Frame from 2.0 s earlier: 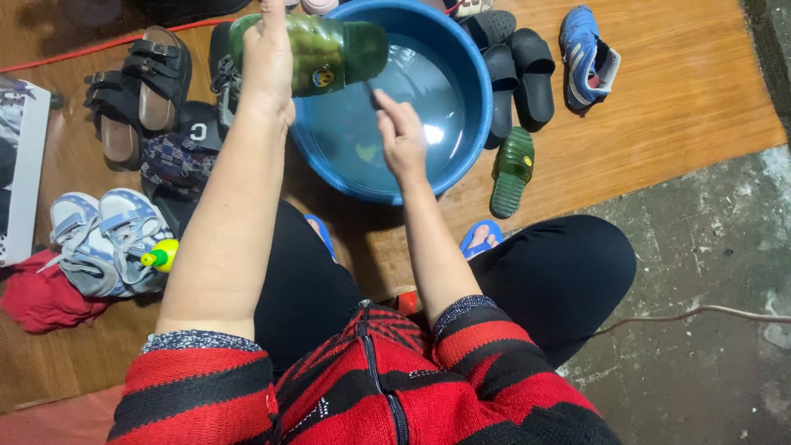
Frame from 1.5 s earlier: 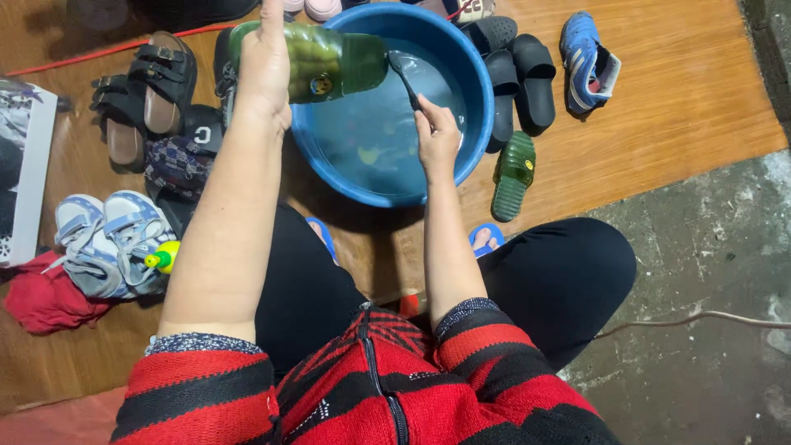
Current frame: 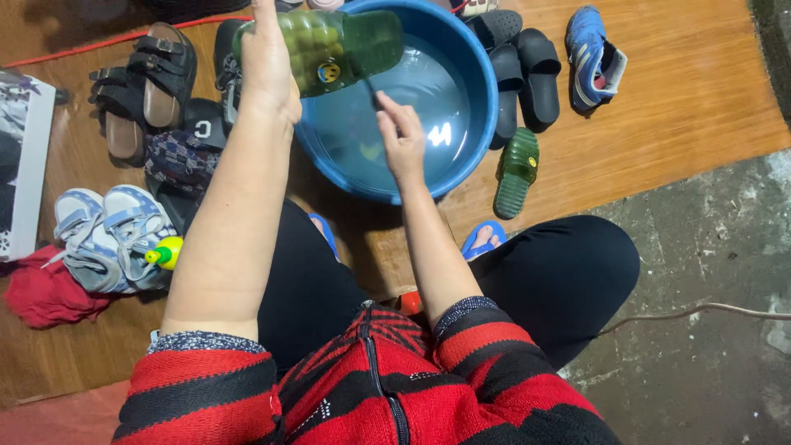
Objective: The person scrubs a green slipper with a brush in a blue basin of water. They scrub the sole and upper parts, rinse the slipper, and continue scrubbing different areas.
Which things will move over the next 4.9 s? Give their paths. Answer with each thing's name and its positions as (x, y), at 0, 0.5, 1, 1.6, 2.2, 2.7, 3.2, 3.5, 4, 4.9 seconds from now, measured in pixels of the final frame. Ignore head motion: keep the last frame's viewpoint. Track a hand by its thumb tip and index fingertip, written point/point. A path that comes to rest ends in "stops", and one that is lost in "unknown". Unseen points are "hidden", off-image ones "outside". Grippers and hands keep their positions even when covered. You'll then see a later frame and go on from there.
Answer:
green slipper with smiley badge: (321, 51) (318, 41) (327, 46) (328, 55) (328, 56) (320, 55) (321, 46) (327, 43) (335, 59) (352, 66)
black scrubbing toothbrush: (372, 90) (396, 76) (409, 72) (415, 75) (400, 90) (413, 98) (374, 134) (413, 73) (420, 60) (357, 36)
left hand: outside/(298, 11) outside/(269, 26) outside outside outside/(279, 39) outside/(265, 38) outside/(298, 36) (323, 15)/(307, 48) (341, 20)/(308, 62) (375, 56)/(370, 78)
right hand: (381, 114)/(380, 96) (403, 107)/(406, 91) (412, 103)/(417, 87) (418, 105)/(421, 87) (402, 106)/(404, 87) (424, 127)/(422, 109) (396, 156)/(383, 137) (419, 114)/(418, 87) (424, 107)/(427, 80) (390, 106)/(389, 88)

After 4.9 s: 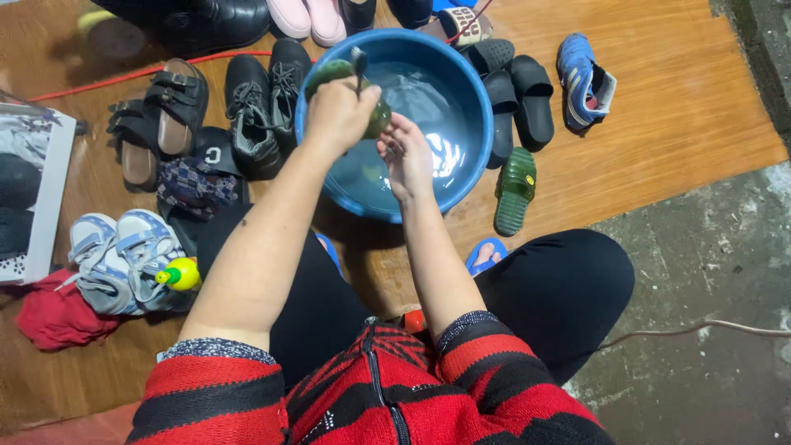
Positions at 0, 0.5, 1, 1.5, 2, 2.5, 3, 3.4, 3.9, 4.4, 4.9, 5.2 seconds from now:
green slipper with smiley badge: (356, 96) (357, 91) (388, 97) (415, 50) (407, 48) (396, 51) (394, 50) (400, 49) (384, 62) (393, 72) (406, 71) (402, 66)
black scrubbing toothbrush: (360, 69) (389, 107) (371, 116) (339, 78) (349, 52) (360, 62) (367, 45) (398, 76) (396, 72) (363, 54) (356, 74) (363, 65)
left hand: (376, 87)/(372, 107) (388, 118)/(379, 116) (389, 110)/(394, 102) (346, 107)/(341, 83) (345, 97)/(341, 62) (340, 98)/(356, 73) (346, 72)/(346, 62) (386, 94)/(382, 81) (378, 100)/(375, 88) (352, 86)/(346, 75) stops
right hand: (392, 131)/(390, 115) (377, 146)/(379, 124) (420, 93)/(400, 89) (457, 17)/(423, 22) (448, 29)/(416, 27) (446, 30)/(404, 29) (472, 25)/(400, 24) (478, 32)/(403, 30) (456, 40)/(372, 40) (425, 45)/(365, 44) (405, 69)/(364, 76) (387, 87)/(377, 123)

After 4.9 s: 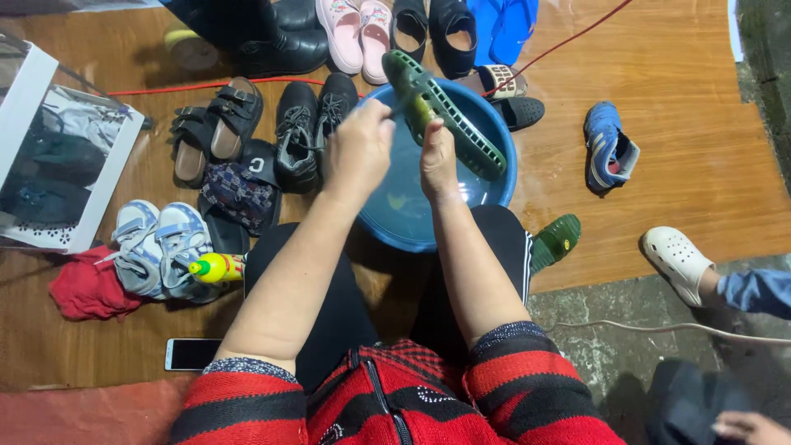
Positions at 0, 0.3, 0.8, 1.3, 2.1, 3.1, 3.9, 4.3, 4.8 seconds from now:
green slipper with smiley badge: (442, 114) (439, 108) (442, 111) (447, 111) (432, 92) (431, 93) (438, 99) (444, 102) (452, 110)
black scrubbing toothbrush: (398, 111) (405, 104) (394, 87) (416, 113) (434, 124) (434, 124) (427, 135) (431, 131) (418, 138)
left hand: (389, 121)/(389, 114) (392, 122)/(392, 114) (378, 113)/(376, 106) (399, 133)/(400, 121) (415, 144)/(410, 135) (414, 144)/(412, 134) (417, 148)/(413, 138) (414, 153)/(411, 144) (415, 147)/(414, 137)
right hand: (442, 113)/(404, 113) (423, 124)/(409, 154) (424, 120)/(415, 152) (454, 102)/(413, 97) (513, 97)/(431, 67) (514, 98)/(433, 70) (516, 101)/(448, 73) (516, 99)/(458, 71) (501, 98)/(469, 79)

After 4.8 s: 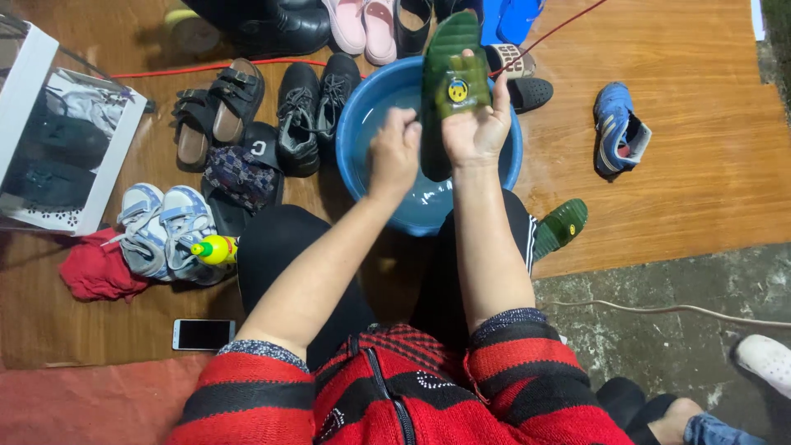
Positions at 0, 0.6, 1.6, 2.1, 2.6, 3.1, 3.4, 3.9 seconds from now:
green slipper with smiley badge: (452, 87) (447, 90) (453, 92) (443, 88) (464, 106) (432, 106) (442, 99) (437, 98)
black scrubbing toothbrush: (418, 116) (412, 103) (412, 110) (397, 95) (407, 85) (410, 120) (407, 108) (384, 89)
left hand: (414, 125)/(414, 115) (406, 116)/(405, 107) (399, 131)/(398, 122) (390, 106)/(384, 102) (386, 107)/(382, 103) (388, 132)/(384, 124) (384, 128)/(378, 120) (366, 113)/(360, 106)
right hand: (503, 73)/(470, 54) (489, 74)/(454, 58) (487, 80)/(464, 67) (480, 64)/(450, 69) (449, 94)/(455, 92) (444, 87)/(446, 96) (454, 83)/(457, 87) (449, 79)/(454, 88)

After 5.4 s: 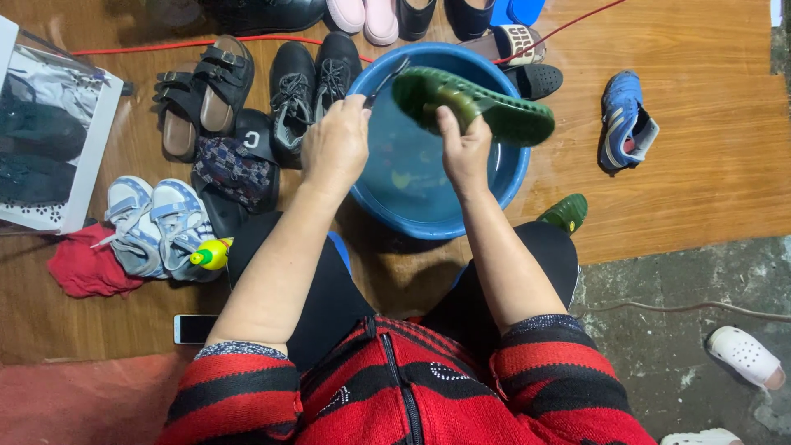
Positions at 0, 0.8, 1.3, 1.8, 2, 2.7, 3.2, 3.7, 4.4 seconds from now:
green slipper with smiley badge: (470, 106) (466, 105) (463, 99) (467, 101) (465, 104) (454, 109) (459, 107) (484, 101) (513, 93)
black scrubbing toothbrush: (384, 83) (396, 71) (411, 85) (420, 89) (422, 93) (417, 81) (422, 84) (438, 110) (429, 145)
left hand: (366, 111)/(363, 105) (378, 103)/(375, 87) (390, 118)/(390, 99) (401, 123)/(399, 100) (406, 124)/(404, 102) (398, 117)/(397, 95) (400, 120)/(400, 99) (417, 140)/(417, 115) (411, 162)/(405, 164)
right hand: (443, 108)/(449, 96) (454, 100)/(454, 92) (486, 92)/(477, 86) (495, 92)/(486, 87) (491, 93)/(482, 88) (480, 97)/(468, 97) (483, 95)/(471, 92) (512, 87)/(501, 85) (548, 84)/(540, 77)

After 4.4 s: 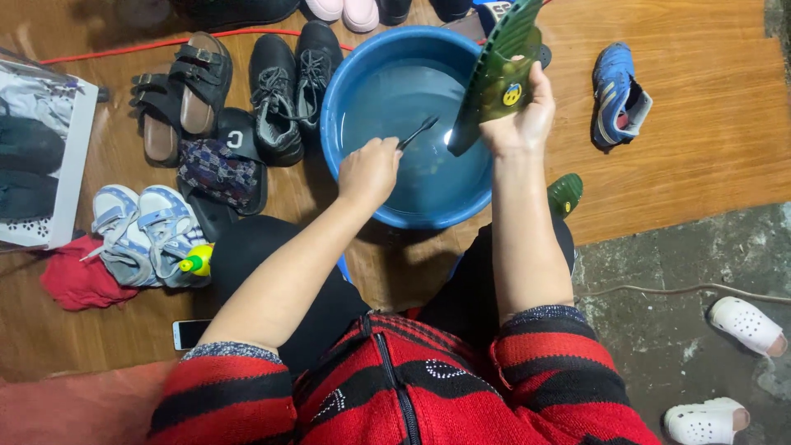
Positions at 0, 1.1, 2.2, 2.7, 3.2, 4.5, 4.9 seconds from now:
green slipper with smiley badge: (497, 74) (494, 97) (470, 91) (461, 92) (462, 88) (480, 87) (479, 84)
black scrubbing toothbrush: (415, 133) (435, 81) (423, 77) (414, 75) (409, 67) (407, 75) (417, 89)
left hand: (398, 153)/(392, 155) (406, 117)/(418, 98) (398, 112)/(404, 93) (388, 108)/(394, 91) (386, 104)/(391, 88) (379, 105)/(388, 90) (394, 116)/(400, 99)
right hand: (533, 63)/(524, 56) (521, 71)/(505, 72) (491, 75)/(482, 80) (475, 80)/(484, 81) (473, 82)/(484, 82) (487, 80)/(496, 74) (496, 72)/(499, 75)

